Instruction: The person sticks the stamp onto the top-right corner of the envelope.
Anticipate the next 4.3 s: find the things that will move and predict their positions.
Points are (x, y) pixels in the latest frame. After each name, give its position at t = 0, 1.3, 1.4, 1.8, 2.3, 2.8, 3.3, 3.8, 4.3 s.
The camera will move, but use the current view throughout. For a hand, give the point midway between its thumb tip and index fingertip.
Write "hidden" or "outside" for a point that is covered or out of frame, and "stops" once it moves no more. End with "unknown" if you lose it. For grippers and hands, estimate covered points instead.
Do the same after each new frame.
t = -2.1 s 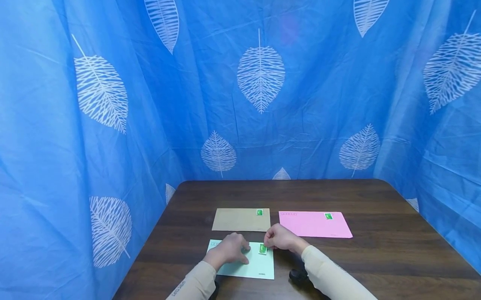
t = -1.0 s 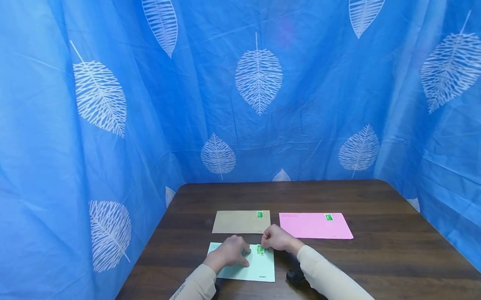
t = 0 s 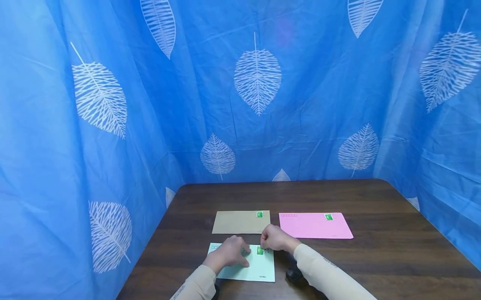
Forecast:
right hand: (263, 249) (263, 248) (263, 248) (264, 248) (263, 247) (263, 244) (262, 253) (263, 262) (262, 262)

